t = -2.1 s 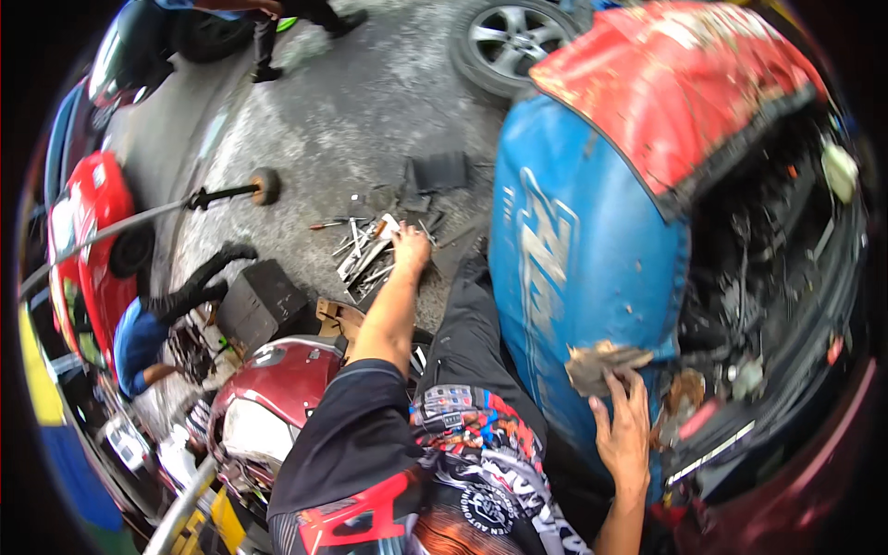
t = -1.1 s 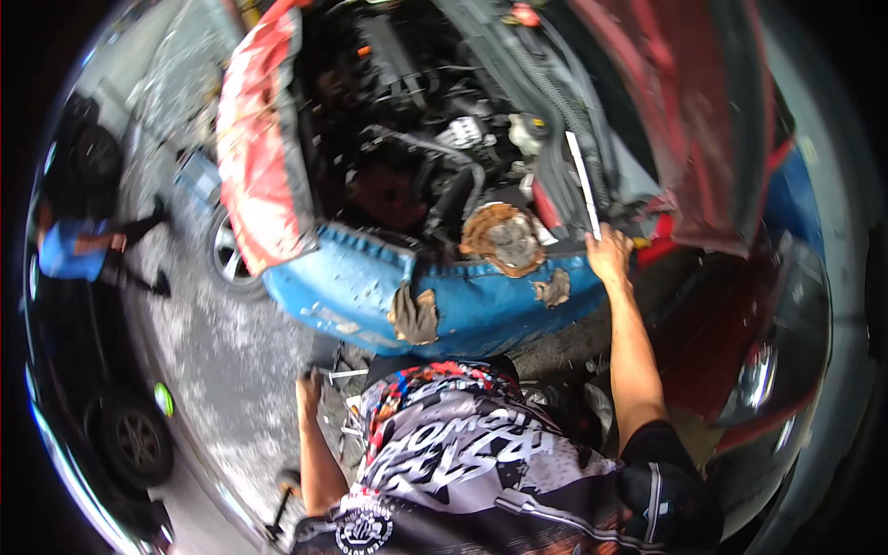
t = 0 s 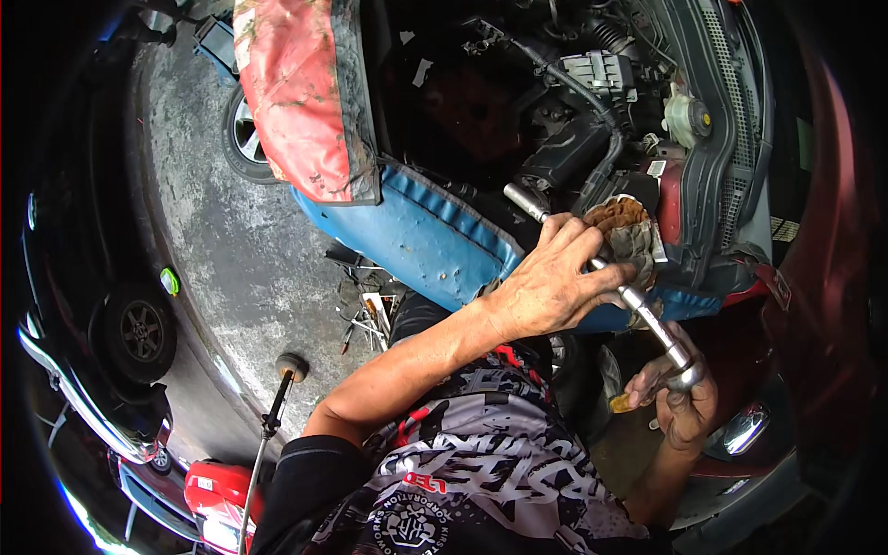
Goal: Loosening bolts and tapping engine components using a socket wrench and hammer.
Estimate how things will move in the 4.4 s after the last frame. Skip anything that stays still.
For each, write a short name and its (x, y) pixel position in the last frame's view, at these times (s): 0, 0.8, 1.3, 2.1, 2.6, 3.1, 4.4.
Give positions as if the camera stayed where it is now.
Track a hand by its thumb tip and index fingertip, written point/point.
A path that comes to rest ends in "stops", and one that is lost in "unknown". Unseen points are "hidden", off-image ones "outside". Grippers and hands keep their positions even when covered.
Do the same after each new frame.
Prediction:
yellow-handled ratchet wrench with long extension: (649, 322) (536, 174) (488, 149) (501, 129) (521, 132) (516, 124) (463, 161)
left hand: (611, 302)/(630, 272) (404, 141)/(400, 120) (366, 146)/(354, 120) (366, 146)/(356, 121) (368, 145)/(357, 121) (367, 145)/(356, 120) (367, 137)/(355, 114)
right hand: (677, 392)/(665, 322) (533, 189)/(536, 172) (489, 164)/(494, 154) (496, 186)/(495, 183) (510, 182)/(497, 179) (508, 174)/(507, 173) (467, 174)/(469, 170)

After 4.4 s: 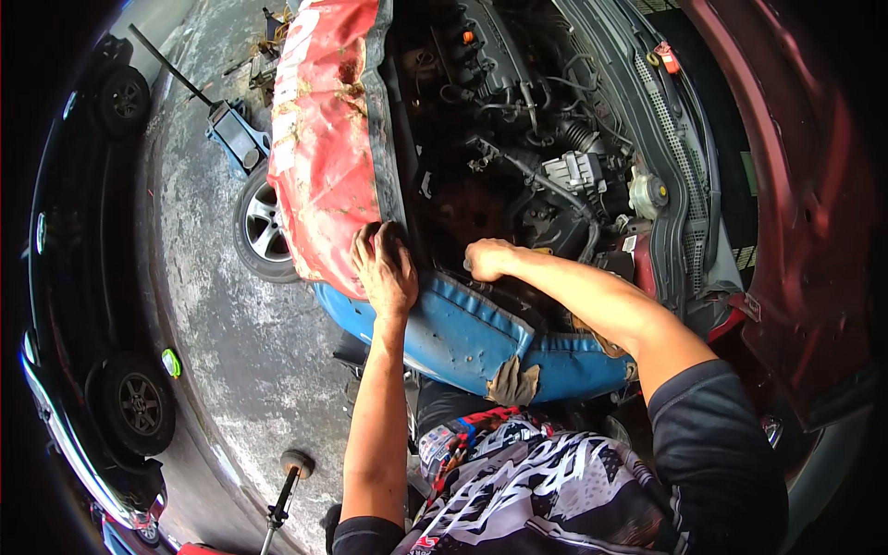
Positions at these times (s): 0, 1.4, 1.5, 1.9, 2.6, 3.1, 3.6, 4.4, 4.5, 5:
yellow-handled ratchet wrench with long extension: (473, 261) (521, 223) (514, 222) (509, 225) (487, 224) (510, 223) (472, 248) (494, 226) (512, 231) (476, 234)
left hand: (401, 241)/(391, 220) (406, 239)/(394, 218) (408, 236)/(395, 214) (425, 239)/(408, 215) (415, 239)/(397, 217) (413, 240)/(396, 219) (411, 241)/(395, 220) (413, 239)/(396, 218) (414, 239)/(397, 217) (406, 240)/(393, 222)
right hand: (477, 271)/(477, 268) (486, 241)/(518, 207) (496, 234)/(529, 204) (501, 231)/(497, 234) (475, 234)/(483, 246) (484, 227)/(486, 237) (468, 251)/(476, 254) (477, 237)/(485, 248) (496, 224)/(492, 237) (471, 243)/(478, 253)

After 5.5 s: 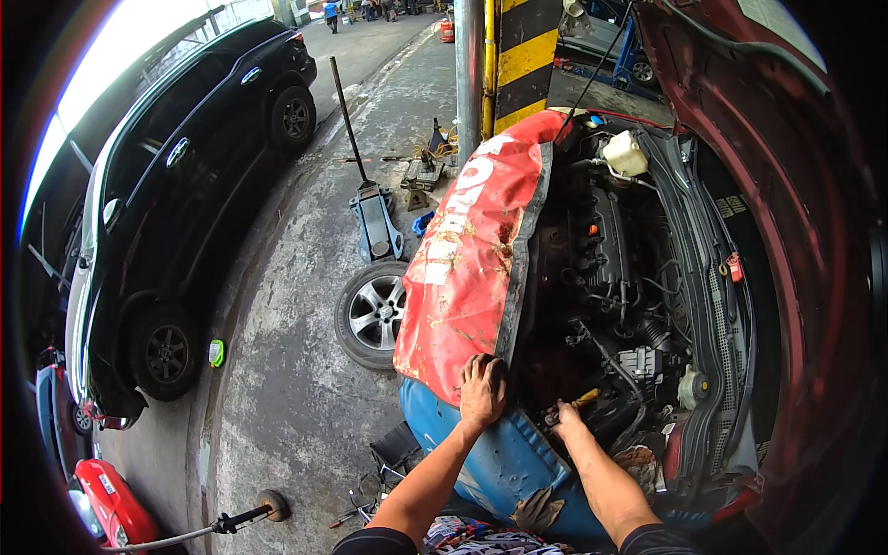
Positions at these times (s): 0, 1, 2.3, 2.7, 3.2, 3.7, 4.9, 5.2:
yellow-handled ratchet wrench with long extension: (572, 405) (560, 395) (588, 393) (564, 401) (538, 401) (573, 410) (565, 396) (550, 418)
left hand: (503, 379)/(498, 358) (500, 380)/(496, 359) (508, 377)/(504, 355) (499, 384)/(494, 364) (493, 376)/(489, 358) (496, 380)/(496, 363) (522, 384)/(526, 367) (557, 388)/(561, 364)
right hand: (550, 397)/(549, 399) (536, 399)/(539, 407) (556, 392)/(554, 400) (547, 404)/(547, 411) (533, 407)/(539, 414) (549, 405)/(543, 417) (549, 397)/(548, 404) (545, 407)/(545, 401)

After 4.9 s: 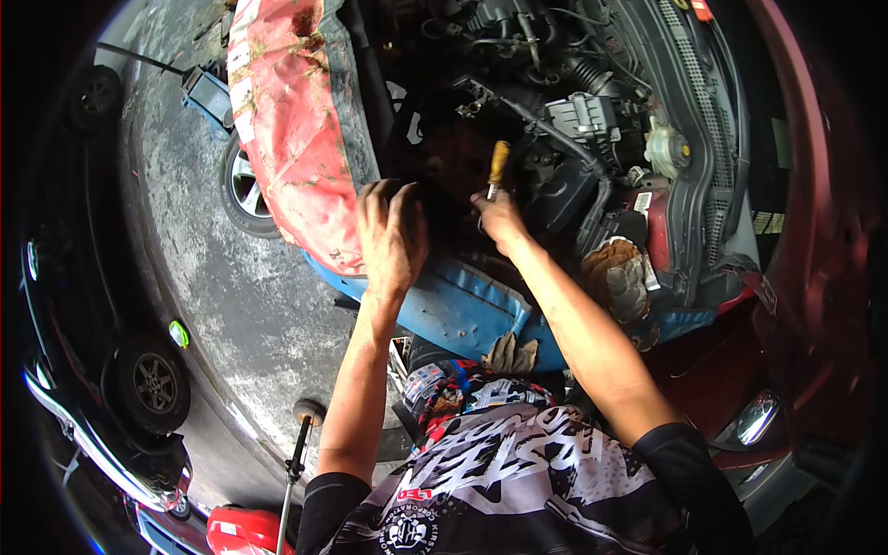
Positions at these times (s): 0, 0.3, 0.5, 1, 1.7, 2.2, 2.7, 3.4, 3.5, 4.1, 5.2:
yellow-handled ratchet wrench with long extension: (494, 183) (484, 218) (482, 197) (449, 212) (446, 215) (482, 194) (470, 188) (437, 204) (442, 196) (435, 211) (449, 200)
left hand: (418, 206)/(413, 180) (475, 185)/(468, 152) (454, 185)/(451, 156) (405, 198)/(392, 167) (407, 193)/(396, 163) (405, 195)/(394, 166) (407, 195)/(394, 166) (467, 182)/(431, 177) (455, 169)/(453, 177) (434, 183)/(444, 192) (450, 165)/(455, 185)
right hand: (473, 192)/(476, 199) (471, 207)/(470, 197) (481, 210)/(481, 209) (456, 225)/(459, 221) (455, 223)/(460, 222) (462, 195)/(465, 213) (451, 201)/(460, 215) (457, 223)/(452, 225) (454, 226)/(449, 226) (457, 233)/(452, 232) (448, 225)/(445, 220)

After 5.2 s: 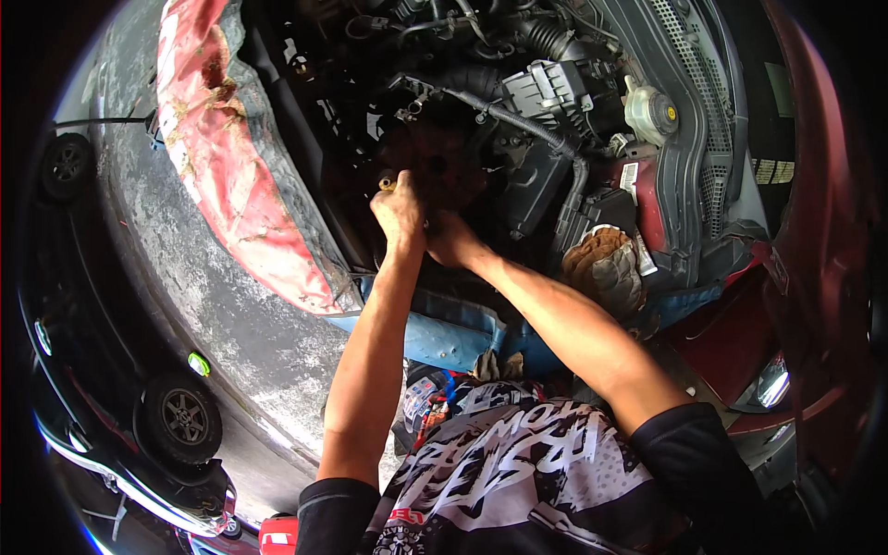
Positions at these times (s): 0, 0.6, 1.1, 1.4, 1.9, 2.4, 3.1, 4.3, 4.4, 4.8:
yellow-handled ratchet wrench with long extension: (408, 208) (406, 219) (418, 207) (500, 169) (495, 151) (457, 197) (468, 176) (462, 177) (468, 182) (469, 191)
left hand: (399, 173)/(410, 193) (392, 216)/(366, 187) (368, 246)/(364, 227) (376, 239)/(365, 221) (380, 235)/(366, 216) (380, 237)/(365, 218) (383, 235)/(366, 216) (384, 233)/(375, 215) (372, 242)/(361, 226) (376, 243)/(365, 226)
right hand: (413, 234)/(410, 228) (421, 242)/(426, 232) (446, 231)/(449, 229) (499, 208)/(500, 213) (508, 182)/(515, 176) (485, 206)/(482, 196) (496, 185)/(493, 178) (493, 169)/(486, 164) (475, 179)/(476, 175) (484, 182)/(478, 181)

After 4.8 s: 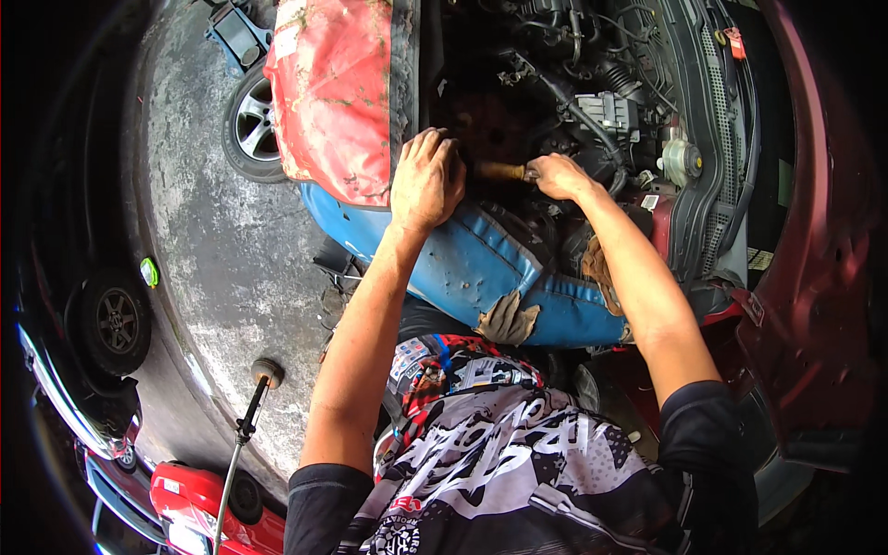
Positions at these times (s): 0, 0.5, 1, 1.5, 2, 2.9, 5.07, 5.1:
yellow-handled ratchet wrench with long extension: (523, 172) (546, 138) (503, 171) (516, 165) (500, 150) (543, 152) (531, 174) (516, 172)
left hand: (460, 158)/(460, 138) (469, 158)/(466, 134) (514, 187)/(512, 159) (553, 187)/(551, 181) (519, 185)/(534, 178) (535, 182)/(539, 181) stops
right hand: (541, 169)/(533, 168) (537, 152)/(543, 153) (563, 158)/(569, 147) (713, 129)/(732, 119) (714, 130)/(736, 122) (715, 135)/(738, 127) (711, 128)/(730, 117) (711, 128)/(730, 116)

